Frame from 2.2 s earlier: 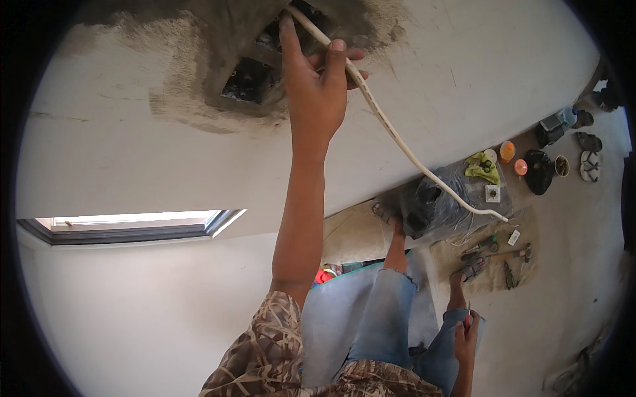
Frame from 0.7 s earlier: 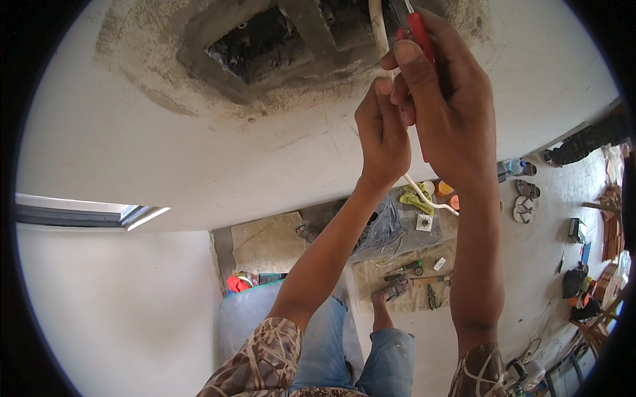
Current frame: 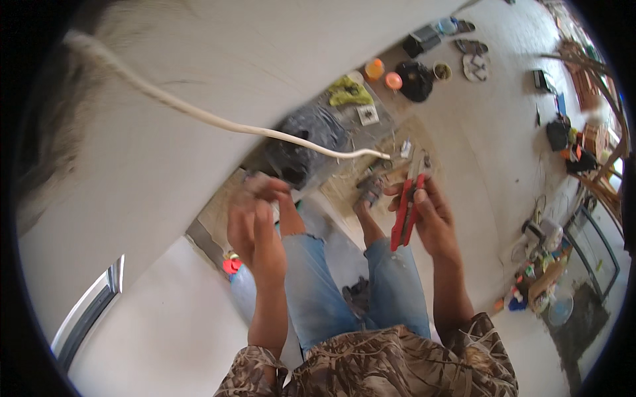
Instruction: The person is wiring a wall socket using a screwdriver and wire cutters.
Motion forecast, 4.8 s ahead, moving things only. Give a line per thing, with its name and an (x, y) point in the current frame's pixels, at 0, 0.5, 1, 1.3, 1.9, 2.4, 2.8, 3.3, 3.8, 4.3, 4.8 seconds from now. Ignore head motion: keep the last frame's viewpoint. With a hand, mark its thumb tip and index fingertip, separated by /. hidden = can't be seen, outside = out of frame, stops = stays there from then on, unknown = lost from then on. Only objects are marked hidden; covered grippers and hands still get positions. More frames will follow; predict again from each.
white electrical cable: (219, 122) (219, 122) (219, 122) (219, 122) (219, 122) (219, 122) (277, 106) (304, 95) (313, 111) (312, 100) outside
red utility knife: (407, 203) (420, 233) (429, 216) (410, 220) (388, 230) (369, 242) (409, 115) hidden hidden hidden hidden
left hand: (260, 209)/(259, 173) outside (256, 164)/(267, 130) (404, 187)/(395, 183) (369, 179)/(369, 183) (180, 185)/(201, 196) (133, 50)/(181, 22) (149, 36)/(187, 34) (160, 36)/(191, 28) (184, 30)/outside (187, 23)/outside
right hand: (420, 191)/(405, 176) (432, 221)/(418, 214) (440, 205)/(419, 195) (419, 218)/(394, 190) (394, 227)/(375, 211) (368, 252)/(360, 230) (395, 143)/(384, 100) unknown

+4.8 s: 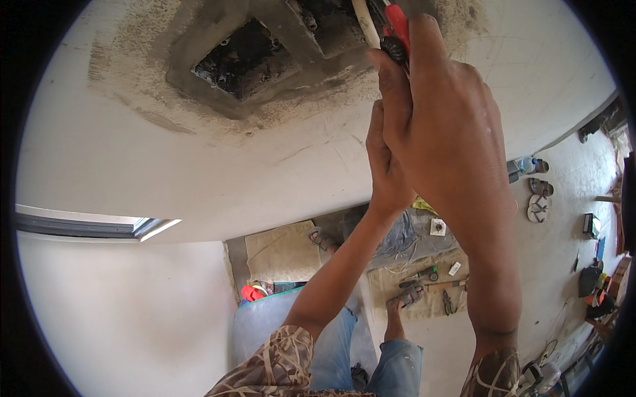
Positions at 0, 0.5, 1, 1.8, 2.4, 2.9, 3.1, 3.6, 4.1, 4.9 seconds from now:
white electrical cable: (366, 24) (427, 196) (396, 106) (403, 129) (405, 140) (405, 155) (405, 162) (402, 166) stops
red utility knife: (396, 30) (401, 22) (405, 35) (413, 61) (422, 88) (427, 112) (425, 119) (424, 133) (422, 145) (419, 161)
left hand: (413, 123)/(411, 100) (396, 116)/(413, 123) (389, 120)/(414, 135) (397, 148)/(420, 159) (403, 158)/(421, 165) (397, 174)/(417, 183) (398, 178)/(417, 187) (398, 184)/(415, 189) (397, 180)/(411, 194) (415, 186)/(423, 190)
right hand: (378, 58)/(398, 43) (380, 52)/(403, 27) (410, 69)/(422, 38) (412, 93)/(437, 93) (418, 120)/(441, 114) (421, 142)/(444, 136) (421, 147)/(441, 142) (416, 161)/(438, 157) (413, 176)/(435, 171) (409, 191)/(430, 187)

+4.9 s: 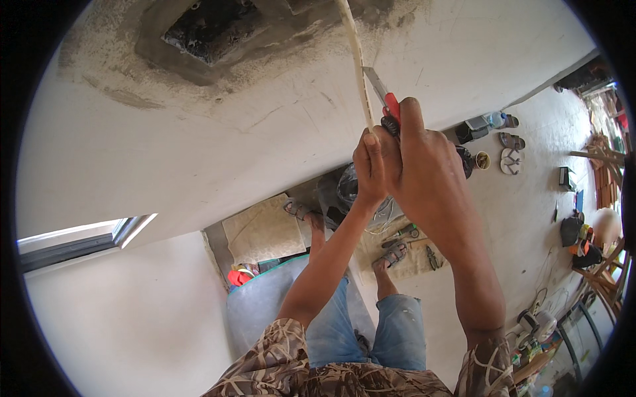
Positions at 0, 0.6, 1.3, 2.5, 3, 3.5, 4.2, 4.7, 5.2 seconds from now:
white electrical cable: (369, 119) (363, 102) (381, 116) (355, 123) (360, 115) (348, 94) (349, 122) (380, 152) (379, 161)
red utility knife: (391, 107) (370, 104) (348, 94) (354, 65) (348, 51) (384, 109) (374, 158) (400, 176) (387, 178)
left hand: (388, 137)/(396, 141) (356, 52)/(335, 46) (346, 45)/(321, 58) (332, 24)/(292, 32) (355, 14)/(304, 18) (343, 6)/(298, 20) (339, 7)/(329, 21) (370, 115)/(373, 128) (369, 130)/(378, 146)
right hand: (385, 137)/(404, 131) (364, 126)/(382, 122) (341, 113)/(356, 104) (340, 79)/(355, 64) (334, 65)/(349, 46) (375, 113)/(377, 111) (364, 157)/(363, 157) (387, 175)/(387, 173) (379, 174)/(376, 173)

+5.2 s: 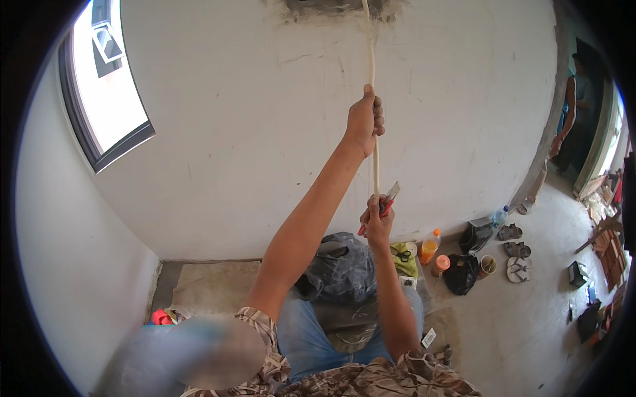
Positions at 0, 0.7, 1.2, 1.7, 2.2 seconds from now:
white electrical cable: (376, 154) (370, 134) (362, 111) (343, 108) (362, 95)
red utility knife: (382, 208) (393, 231) (357, 309) (337, 312) (334, 316)
left hand: (368, 84)/(375, 107) (372, 143)/(379, 162) (365, 163)/(376, 184) (353, 173)/(363, 186) (371, 165)/(372, 184)
right hand: (373, 197)/(370, 202) (395, 223)/(390, 221) (345, 309)/(348, 311) (329, 315)/(337, 314) (326, 317)/(330, 318)

